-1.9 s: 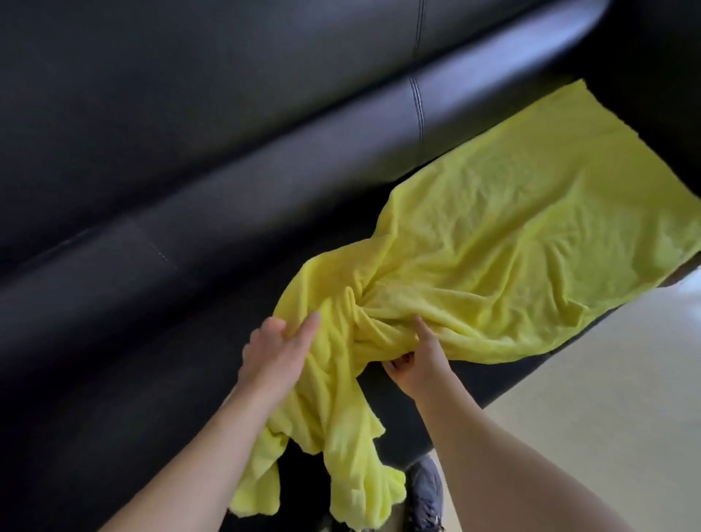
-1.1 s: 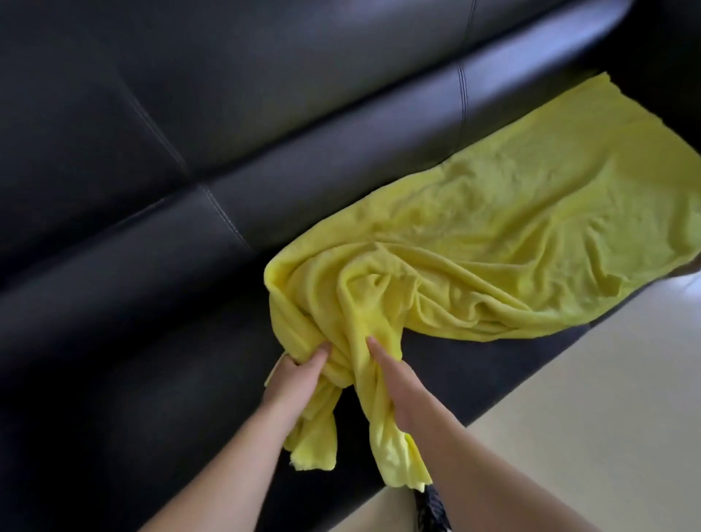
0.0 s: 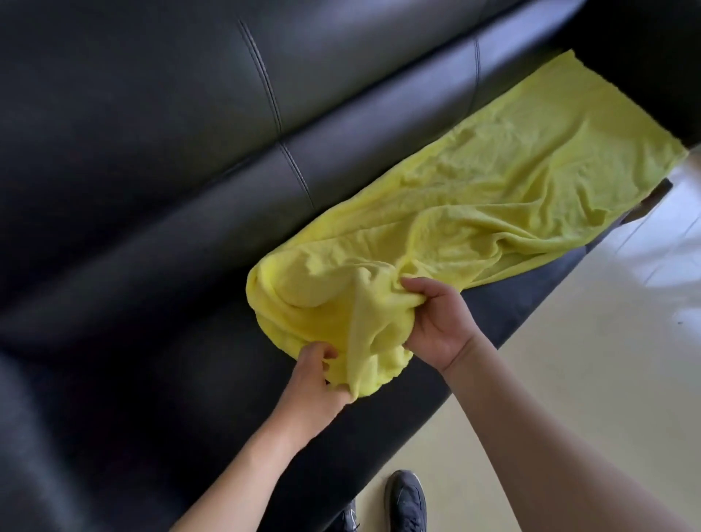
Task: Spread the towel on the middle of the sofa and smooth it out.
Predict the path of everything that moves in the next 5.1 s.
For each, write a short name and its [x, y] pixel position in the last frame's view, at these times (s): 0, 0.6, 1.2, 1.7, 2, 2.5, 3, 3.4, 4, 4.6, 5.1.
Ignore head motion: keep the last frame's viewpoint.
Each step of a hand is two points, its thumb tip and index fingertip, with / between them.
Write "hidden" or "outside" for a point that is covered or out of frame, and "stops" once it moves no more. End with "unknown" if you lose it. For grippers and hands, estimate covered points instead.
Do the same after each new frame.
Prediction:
yellow towel: [438, 225] [452, 203] [437, 235] [563, 234] hidden hidden hidden hidden hidden hidden hidden
left hand: [353, 383]/[343, 350] [199, 303]/[216, 298] [273, 304]/[271, 320] [90, 357]/[70, 319] unknown
right hand: [395, 287]/[365, 283] [405, 287]/[382, 262] [378, 374]/[374, 367] [500, 352]/[475, 347] unknown

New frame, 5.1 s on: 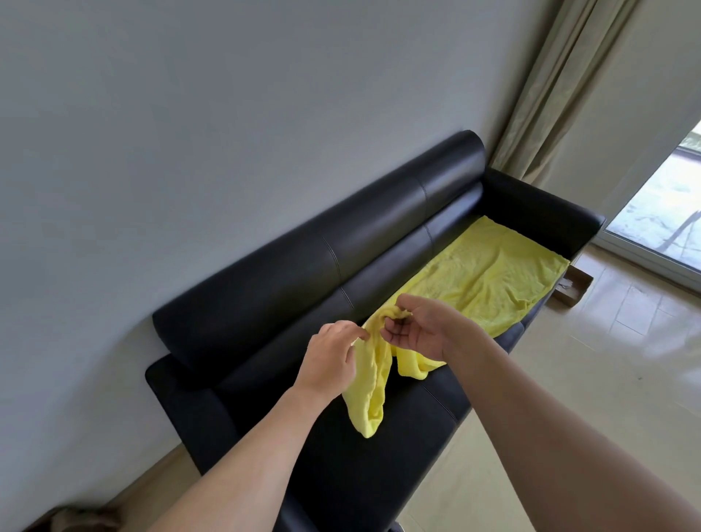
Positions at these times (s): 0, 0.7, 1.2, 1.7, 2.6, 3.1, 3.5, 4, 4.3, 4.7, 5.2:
yellow towel: [444, 285] [468, 275] [424, 327] [417, 310] [407, 312] [418, 304] [419, 299] [413, 300] [408, 298] [430, 307] [421, 300]
left hand: [353, 345]/[367, 337] [410, 332]/[392, 329] [329, 305]/[334, 307] [236, 329]/[228, 331] [401, 353]/[389, 343] [374, 353]/[385, 331] [394, 346]/[388, 344] [327, 354]/[321, 361] [280, 330]/[279, 329] [313, 318]/[311, 320] [268, 313]/[267, 307]
right hand: [390, 310]/[391, 310] [398, 279]/[395, 285] [410, 272]/[391, 266] [490, 298]/[479, 271] [420, 276]/[422, 279] [440, 259]/[433, 266] [444, 258]/[441, 259] [452, 288]/[449, 294] [456, 311]/[443, 314] [465, 344]/[471, 349] [394, 392]/[405, 384]

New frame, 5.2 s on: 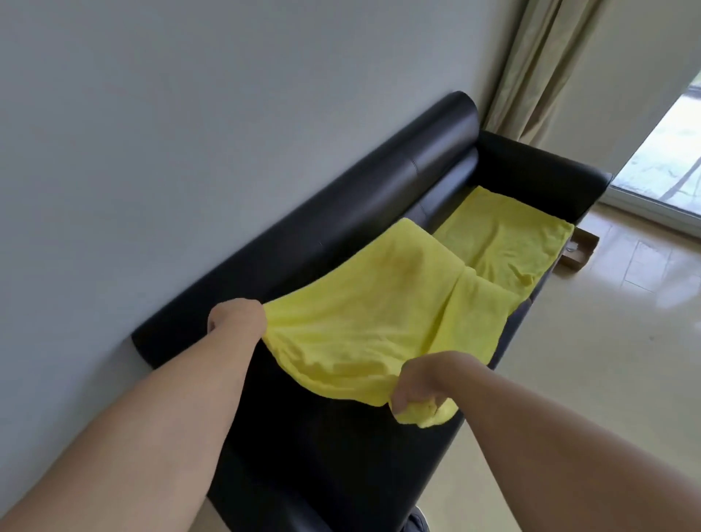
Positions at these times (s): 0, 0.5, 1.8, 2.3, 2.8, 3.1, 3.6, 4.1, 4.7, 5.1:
yellow towel: [416, 302] [424, 319] [393, 356] [406, 362] [410, 363] [405, 365] [394, 364] [386, 361] [383, 361] [396, 365]
left hand: [246, 332]/[247, 323] [283, 304]/[281, 297] [312, 469]/[314, 474] outside/[349, 510] outside [333, 452]/[321, 448] [296, 424]/[277, 411] [292, 422]/[269, 423] [293, 419]/[274, 416] [295, 449]/[287, 442]
right hand: [393, 412]/[405, 397] [461, 345]/[463, 359] [370, 466]/[367, 468] [399, 425]/[408, 433] [418, 438]/[420, 441] [419, 443]/[433, 453] [331, 404]/[324, 383] [338, 393]/[341, 368] [333, 399]/[338, 379] [336, 515]/[339, 510]

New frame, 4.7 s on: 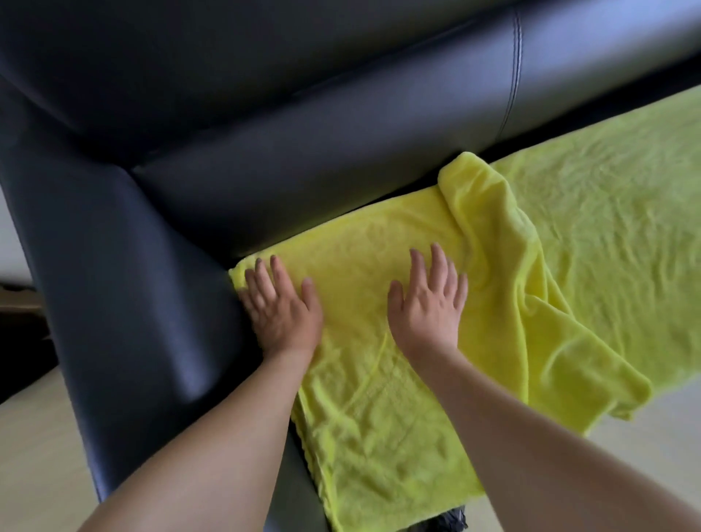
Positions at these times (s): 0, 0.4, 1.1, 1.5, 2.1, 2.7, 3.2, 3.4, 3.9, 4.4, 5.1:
yellow towel: [542, 258] [560, 280] [548, 289] [544, 288] [543, 289] [550, 279] [550, 263] [538, 256] [532, 248] [542, 271] [562, 315]
left hand: [307, 280]/[275, 260] [292, 331]/[283, 312] [284, 332]/[285, 314] [284, 342]/[296, 334] [266, 348]/[279, 340] [310, 279]/[278, 254] [305, 272]/[284, 252] [310, 269]/[284, 249] [313, 273]/[281, 250] [305, 266]/[280, 246] [483, 332]/[457, 300]
right hand: [396, 282]/[416, 250] [328, 473]/[335, 462] [342, 473]/[338, 461] [319, 445]/[322, 435] [323, 447]/[315, 444] [383, 342]/[401, 304] [414, 279]/[429, 248] [408, 271]/[416, 233] [408, 275]/[415, 239] [410, 272]/[414, 234] [581, 298]/[578, 262]

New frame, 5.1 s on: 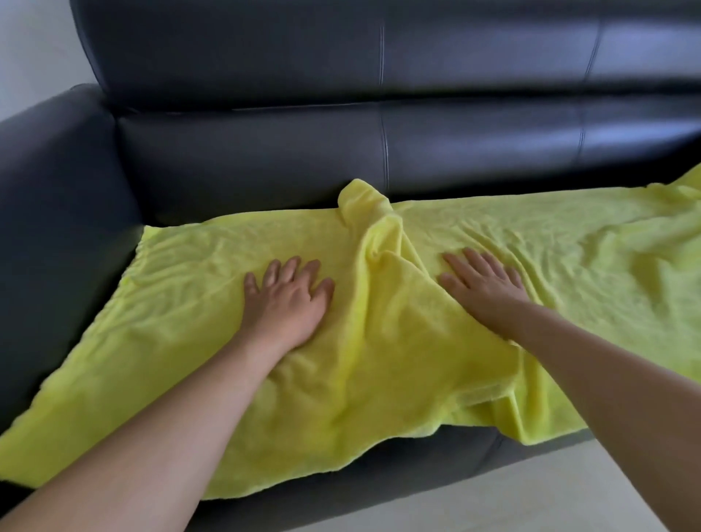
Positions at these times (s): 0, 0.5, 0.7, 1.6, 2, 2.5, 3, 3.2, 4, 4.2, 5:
yellow towel: [427, 296] [505, 285] [501, 289] [462, 280] [454, 273] [438, 291] [417, 313] [413, 312] [401, 321] [409, 310] [436, 286]
left hand: [328, 278]/[317, 258] [330, 281]/[316, 256] [331, 281]/[314, 255] [225, 297]/[233, 305] [214, 273]/[224, 272] [226, 296]/[231, 284] [210, 419]/[231, 405] [192, 390]/[222, 391] [199, 341]/[203, 346] [171, 326]/[181, 328] [115, 369]/[146, 349]
right hand: [442, 275]/[444, 253] [413, 261]/[413, 229] [396, 279]/[398, 253] [372, 286]/[370, 292] [360, 277]/[360, 277] [340, 277]/[340, 264] [314, 443]/[312, 419] [330, 418]/[323, 411] [215, 420]/[263, 377] [316, 348]/[297, 340] [325, 345]/[331, 343]

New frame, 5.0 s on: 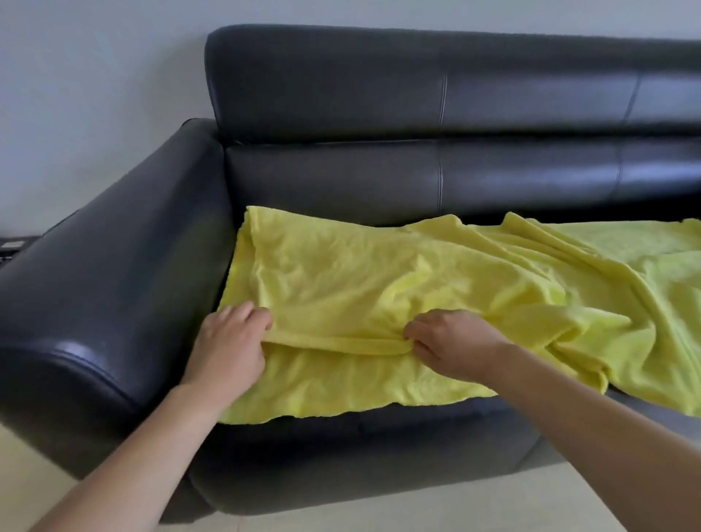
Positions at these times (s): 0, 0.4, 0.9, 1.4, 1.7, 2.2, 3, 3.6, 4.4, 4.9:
yellow towel: [504, 296] [494, 304] [485, 313] [482, 314] [470, 318] [456, 309] [469, 289] [418, 326] [392, 294] [372, 317]
left hand: [248, 345]/[268, 332] [231, 350]/[247, 329] [198, 389]/[222, 388] [215, 411]/[239, 407] [202, 405]/[228, 406] [187, 445]/[215, 434] [252, 262]/[237, 255] [245, 260]/[243, 255] [288, 240]/[265, 235] [260, 294]/[240, 276]
right hand: [414, 337]/[408, 339] [402, 359]/[396, 357] [412, 390]/[408, 378] [364, 408]/[375, 385] [345, 416]/[347, 399] [308, 343]/[320, 341] [365, 284]/[374, 262] [345, 234]/[343, 234] [352, 219]/[346, 216] [295, 231]/[297, 233]

